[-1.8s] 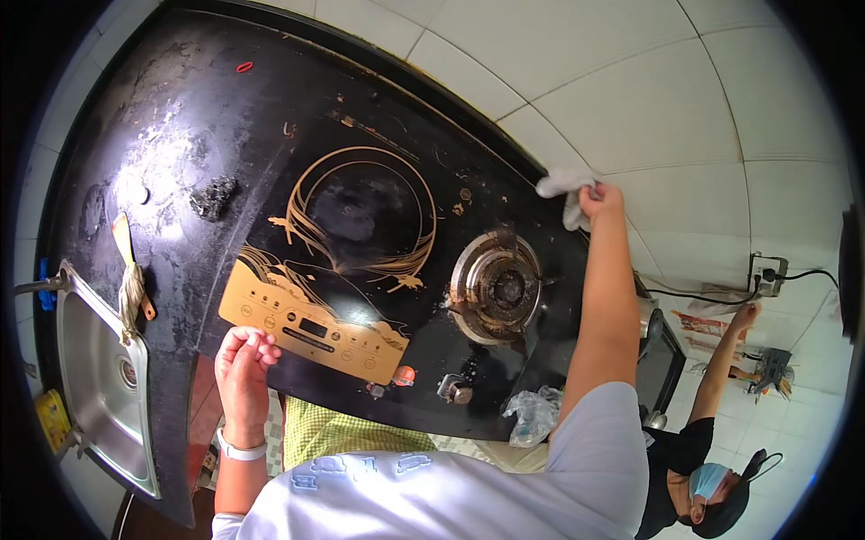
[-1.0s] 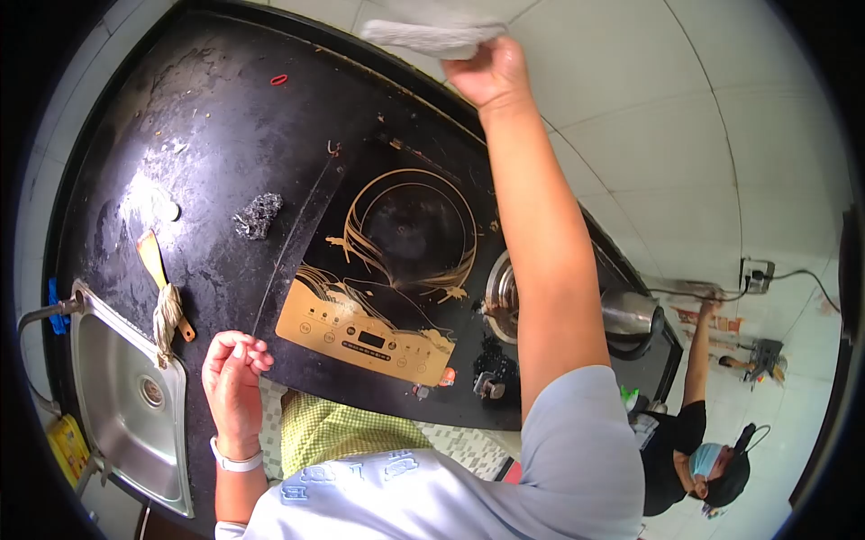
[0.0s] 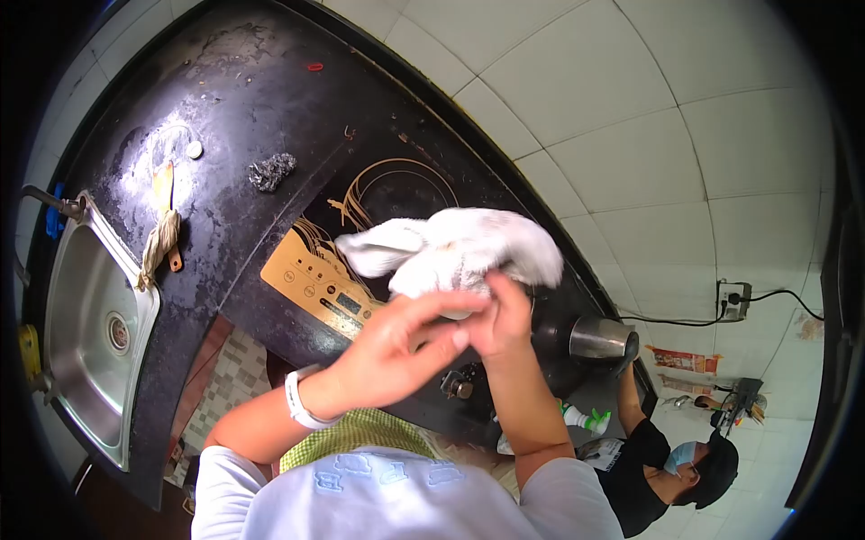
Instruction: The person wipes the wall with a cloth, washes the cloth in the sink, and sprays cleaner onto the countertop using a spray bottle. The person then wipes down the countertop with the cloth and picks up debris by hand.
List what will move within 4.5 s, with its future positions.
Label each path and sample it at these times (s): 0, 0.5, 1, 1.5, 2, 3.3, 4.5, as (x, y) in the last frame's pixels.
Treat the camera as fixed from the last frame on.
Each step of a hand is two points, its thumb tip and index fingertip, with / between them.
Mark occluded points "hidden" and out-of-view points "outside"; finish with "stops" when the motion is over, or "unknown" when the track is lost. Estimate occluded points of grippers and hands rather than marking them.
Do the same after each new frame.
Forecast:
white cloth: (459, 251) (699, 69) (502, 83) (676, 162) (460, 28) (511, 519) (481, 515)
left hand: (459, 332)/(472, 291) (263, 251)/(269, 233) (267, 227)/(273, 218) (223, 238)/(232, 235) (217, 212)/(224, 210) (428, 500)/(434, 497) (286, 509)/(297, 502)
right hand: (503, 259)/(476, 226) (708, 51)/(739, 68) (505, 94)/(490, 66) (676, 168)/(687, 141) (494, 24)/outside (532, 514)/(526, 499) (519, 520)/(511, 500)

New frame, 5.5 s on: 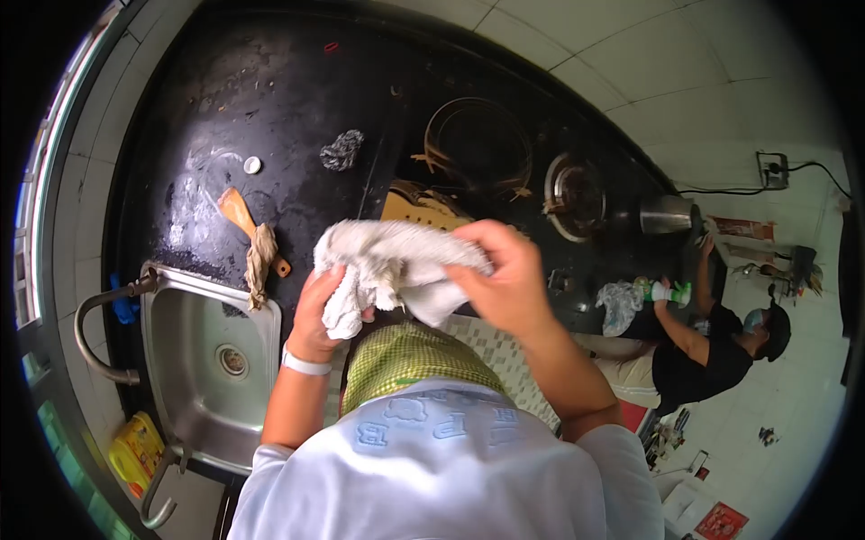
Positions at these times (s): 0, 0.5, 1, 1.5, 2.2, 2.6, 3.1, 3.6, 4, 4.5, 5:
white cloth: (395, 267) (478, 274) (430, 292) (386, 264) (524, 245) (576, 220) (640, 187) (630, 175) (613, 145) (630, 168) (549, 91)
steel wool scrubber: (342, 150) (342, 150) (342, 150) (342, 155) (310, 146) stops
left hand: (331, 269)/(363, 242) (457, 270)/(477, 256) (368, 296)/(379, 287) (329, 154)/(325, 134) (316, 150)/(303, 134) (540, 273)/(551, 207) (644, 195)/(640, 200) (649, 178)/(647, 180) (634, 150)/(633, 148) (642, 165)/(644, 169) (556, 68)/(567, 71)
right hand: (428, 274)/(432, 246) (459, 288)/(456, 260) (468, 246)/(431, 239) (422, 216)/(393, 220) (565, 219)/(537, 189) (620, 204)/(599, 175) (656, 176)/(655, 170) (633, 169)/(634, 173) (607, 133)/(606, 139) (633, 151)/(633, 149) (565, 94)/(570, 99)

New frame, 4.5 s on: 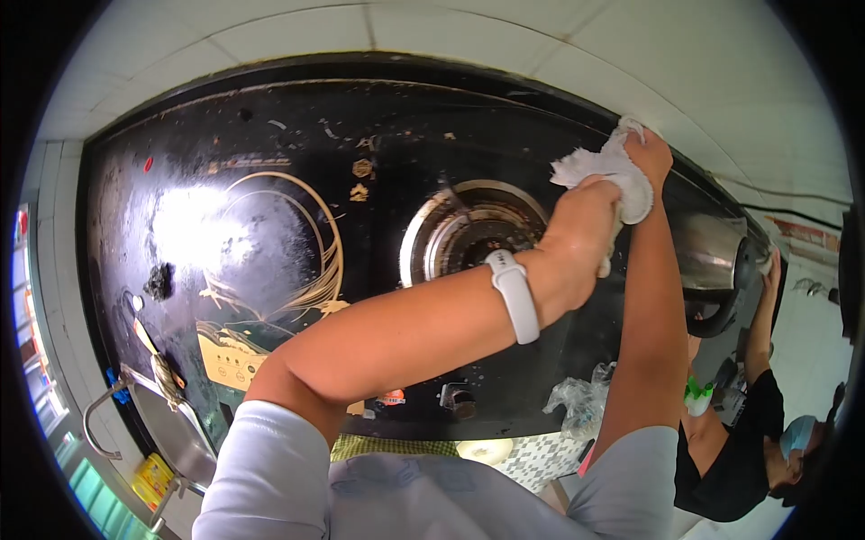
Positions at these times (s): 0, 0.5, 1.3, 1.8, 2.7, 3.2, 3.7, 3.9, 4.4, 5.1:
white cloth: (611, 173) (355, 84) (241, 133) (377, 106) (140, 198) (110, 218) (152, 169) (149, 177) (163, 175) (148, 161)
left hand: (614, 185)/(623, 192) (209, 104)/(234, 85) (156, 152)/(172, 138) (284, 111)/(309, 107) (97, 225)/(100, 210) (85, 244)/(86, 228) (113, 207)/(117, 189) (111, 220)/(117, 204) (84, 308)/(82, 299) (110, 302)/(97, 295)
right hand: (628, 125)/(631, 121) (448, 57)/(470, 61) (298, 56)/(314, 58) (455, 72)/(436, 75) (179, 92)/(190, 91) (117, 130)/(126, 124) (183, 95)/(191, 86) (173, 101)/(178, 93) (125, 122)/(127, 117) (133, 119)/(134, 112)

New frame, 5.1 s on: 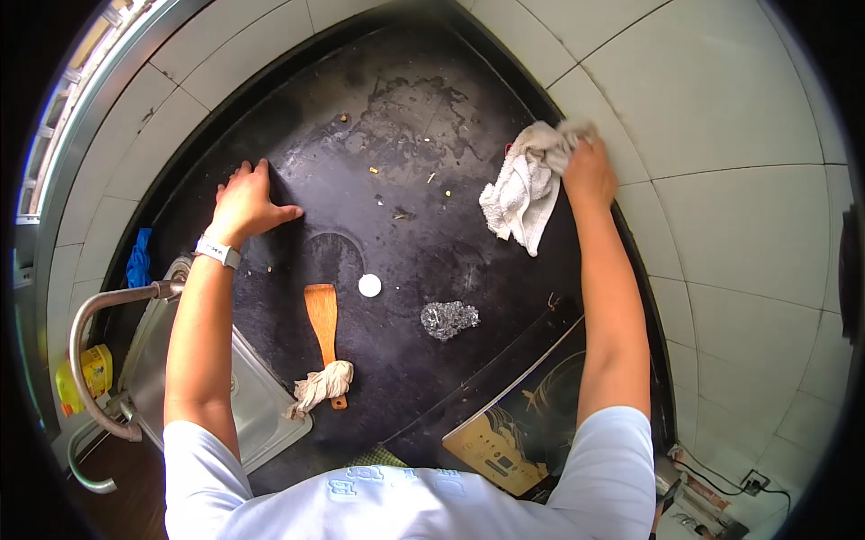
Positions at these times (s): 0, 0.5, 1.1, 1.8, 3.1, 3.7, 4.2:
white cloth: (527, 182) (523, 190) (474, 77) (513, 118) (354, 415) (410, 392) (410, 395)
left hand: (293, 209)/(260, 158) (287, 215)/(259, 159) (287, 214)/(257, 153) (287, 213)/(257, 154) (428, 436)/(430, 434) (407, 447)/(391, 431) (506, 533)/(514, 520)
right hand: (578, 148)/(579, 139) (539, 95)/(539, 94) (455, 4)/outside (541, 105)/(542, 86) (513, 523)/(511, 512) (611, 522)/(615, 521) (618, 536)/(626, 531)

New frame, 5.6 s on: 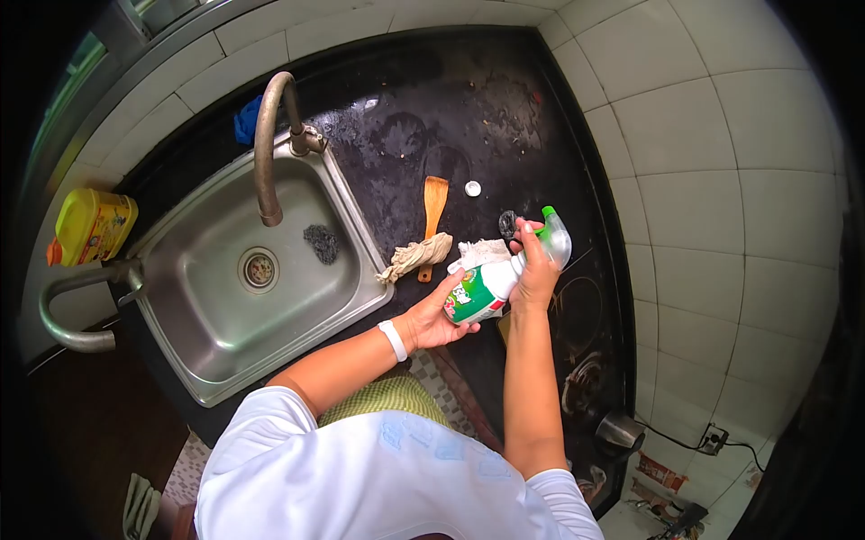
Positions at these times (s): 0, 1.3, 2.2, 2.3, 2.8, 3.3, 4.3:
green and white spray bottle: (497, 279) (540, 191) (519, 168) (501, 182) (430, 263) (522, 312) (605, 360)
left hand: (459, 266)/(484, 286) (506, 174)/(533, 204) (483, 153)/(515, 184) (461, 169)/(497, 194) (388, 260)/(433, 274) (488, 292)/(507, 320) (595, 335)/(591, 361)
right hand: (529, 220)/(540, 210) (571, 127)/(574, 129) (545, 101)/(550, 101) (522, 105)/(532, 99) (430, 193)/(438, 185) (560, 264)/(572, 258) (645, 329)/(648, 328)

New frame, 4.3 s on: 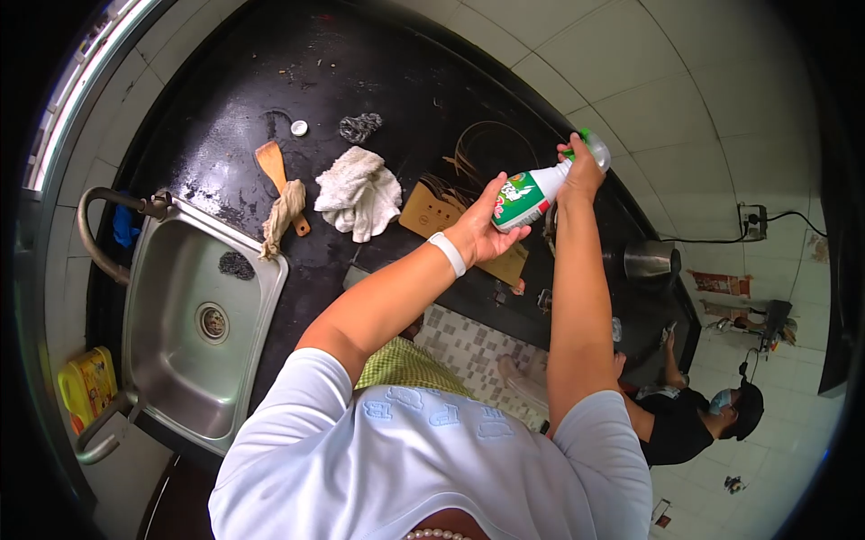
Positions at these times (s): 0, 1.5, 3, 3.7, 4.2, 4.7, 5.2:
green and white spray bottle: (541, 189) (626, 302) (421, 342) (416, 320) (351, 239) (353, 219) (384, 251)
left hand: (500, 168)/(524, 199) (614, 280)/(615, 302) (400, 338)/(425, 348) (396, 319)/(424, 329) (324, 248)/(359, 250) (325, 226)/(366, 229) (356, 248)/(396, 253)
right hand: (569, 129)/(574, 127) (656, 275)/(655, 273) (413, 294)/(422, 297) (404, 276)/(411, 275) (325, 164)/(336, 168) (333, 138)/(343, 125) (365, 177)/(377, 178)

